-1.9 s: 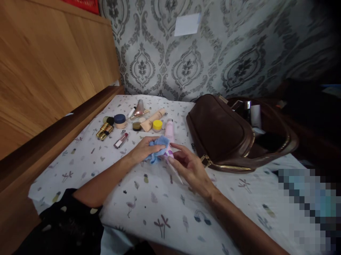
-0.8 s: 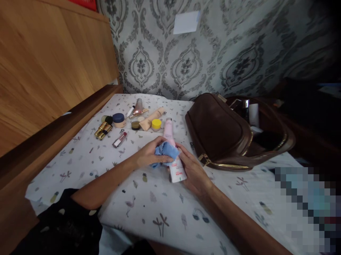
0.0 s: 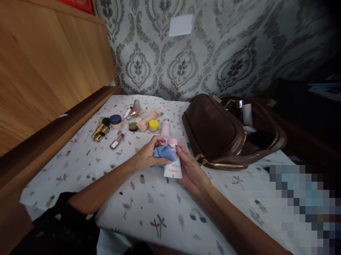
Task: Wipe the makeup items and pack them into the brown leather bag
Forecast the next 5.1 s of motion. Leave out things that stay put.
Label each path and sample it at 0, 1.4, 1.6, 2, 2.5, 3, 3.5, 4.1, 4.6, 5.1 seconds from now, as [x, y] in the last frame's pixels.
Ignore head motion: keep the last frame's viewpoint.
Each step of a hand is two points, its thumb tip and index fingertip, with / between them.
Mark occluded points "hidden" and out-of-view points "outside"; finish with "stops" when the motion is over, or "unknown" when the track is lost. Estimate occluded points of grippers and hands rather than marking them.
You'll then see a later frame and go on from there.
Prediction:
blue cloth: [163, 154] [168, 153] [168, 153] [161, 153] [167, 153] [175, 163] [248, 179] [247, 184] [236, 179] [212, 139]
white tube with pink cap: [173, 161] [168, 168] [170, 164] [172, 155] [177, 148] [204, 153] outside [256, 144] [252, 144] [251, 144]
left hand: [172, 163]/[166, 143] [170, 154]/[164, 139] [172, 156]/[166, 144] [170, 154]/[166, 146] [165, 154]/[172, 144] [170, 162]/[188, 151] [236, 179]/[241, 152] [224, 173]/[241, 164] [217, 172]/[239, 159] [206, 135]/[222, 130]
right hand: [175, 146]/[173, 143] [172, 151]/[172, 144] [178, 145]/[177, 141] [182, 142]/[183, 139] [176, 146]/[180, 149] [214, 151]/[218, 147] unknown

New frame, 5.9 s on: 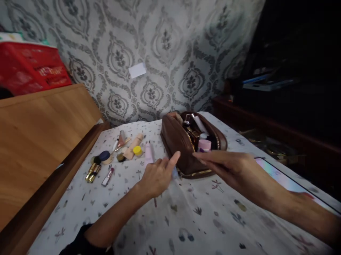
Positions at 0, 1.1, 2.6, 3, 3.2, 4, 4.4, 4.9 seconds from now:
blue cloth: [175, 173] [127, 154] [127, 170] [127, 170] [127, 169] [127, 170] [133, 172] [135, 170]
pale pink tube with silver cap: [149, 153] [148, 154] [142, 174] [145, 180] [144, 177] [145, 178] [149, 173] [150, 171]
left hand: [166, 171]/[178, 153] [125, 157]/[125, 147] [132, 160]/[135, 160] [130, 159]/[133, 159] [130, 158]/[132, 159] [128, 158]/[135, 157] [135, 165]/[137, 158] [135, 171]/[138, 157]
right hand: [203, 160]/[191, 156] [148, 164]/[153, 149] [146, 186]/[146, 181] [146, 180]/[144, 184] [145, 182]/[143, 178] [145, 177]/[144, 178] [150, 172]/[149, 172] [149, 172]/[149, 171]

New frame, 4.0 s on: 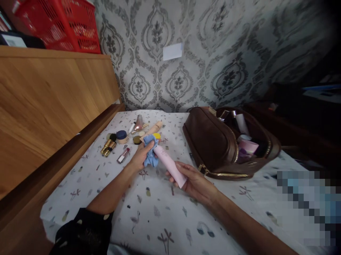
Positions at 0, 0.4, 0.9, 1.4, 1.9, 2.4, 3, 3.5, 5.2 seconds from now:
blue cloth: [151, 152] [156, 155] [159, 154] [161, 156] [167, 161] [173, 169] [168, 162] stops
pale pink tube with silver cap: [169, 164] [173, 161] [174, 159] [173, 158] [177, 157] [182, 157] [179, 160] [181, 163] [179, 173]
left hand: [157, 140]/[159, 142] [161, 149]/[160, 143] [161, 155]/[163, 142] [164, 149]/[160, 149] [169, 155]/[166, 152] [175, 163]/[176, 159] [170, 158]/[172, 153] [170, 157]/[170, 151] [177, 159]/[173, 161]
right hand: [173, 164]/[168, 164] [177, 160]/[173, 159] [176, 160]/[173, 158] [173, 163]/[168, 160] [173, 164]/[172, 161] [180, 158]/[177, 155] [180, 158]/[175, 151] [181, 155]/[178, 165] [177, 163]/[172, 164]

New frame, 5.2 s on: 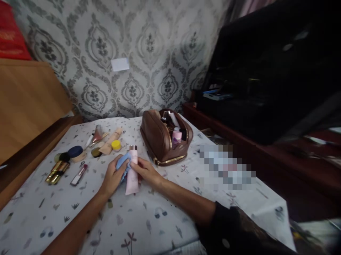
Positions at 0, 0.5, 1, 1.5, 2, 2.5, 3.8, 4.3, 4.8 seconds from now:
blue cloth: [123, 165] [120, 169] [121, 154] [167, 143] [160, 147] [161, 146] [161, 147] [149, 161] [114, 177]
pale pink tube with silver cap: [132, 171] [133, 176] [146, 154] [228, 134] [168, 114] hidden hidden [159, 115] [159, 115]
left hand: [130, 159]/[129, 162] [125, 156]/[123, 154] [123, 136]/[124, 139] [167, 141]/[178, 135] [160, 145]/[171, 138] [161, 146]/[171, 138] [162, 147]/[171, 138] [148, 159]/[154, 151] [119, 155]/[119, 161]
right hand: [129, 163]/[129, 166] [123, 172]/[125, 173] [157, 158]/[153, 150] [259, 133]/[246, 135] [174, 109]/[171, 109] [161, 116]/[155, 114] [164, 114]/[158, 113] [158, 131]/[165, 144] [126, 154]/[127, 161]

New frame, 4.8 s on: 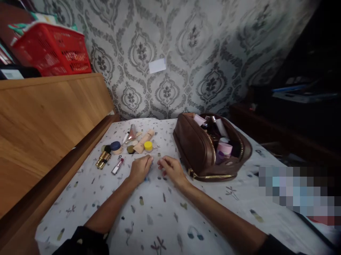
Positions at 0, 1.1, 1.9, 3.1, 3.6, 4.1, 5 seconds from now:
blue cloth: [146, 178] [145, 165] [150, 171] [149, 170] [154, 167] [152, 161] [147, 185]
small jar with yellow lid: [148, 146] [158, 165] [158, 168] [154, 171] [159, 167] [154, 173] [154, 174]
left hand: [152, 158]/[151, 164] [143, 150]/[147, 149] [155, 163]/[158, 157] [156, 162]/[157, 160] [161, 171]/[162, 161] [150, 158]/[154, 157] [154, 158]/[156, 165]
right hand: [159, 160]/[160, 166] [155, 173]/[157, 164] [153, 174]/[157, 166] [153, 169]/[155, 170] [162, 157]/[158, 175] [151, 179]/[151, 169] [151, 182]/[149, 165]

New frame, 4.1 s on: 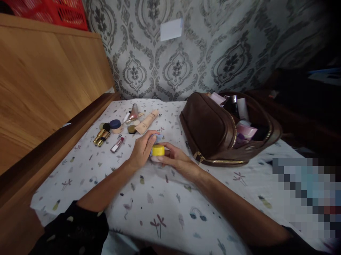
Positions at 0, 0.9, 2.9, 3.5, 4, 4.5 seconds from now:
blue cloth: [158, 139] [150, 164] [212, 123] stops
pale pink tube with silver cap: [217, 98] [217, 98] [217, 98] [213, 102] [209, 107] [219, 105]
small jar with yellow lid: [158, 152] [161, 153] [218, 120] [226, 121] stops
brown leather bag: [228, 129] [228, 129] [240, 130] stops
left hand: [156, 136]/[160, 136] [160, 136]/[161, 145] [208, 129]/[235, 120] [210, 129]/[237, 121] [212, 128]/[236, 121] [208, 128]/[234, 121]
right hand: [156, 158]/[155, 148] [154, 161]/[154, 144] [213, 123]/[205, 119] [224, 103]/[221, 92] [221, 107]/[214, 96] [233, 95]/[228, 85]

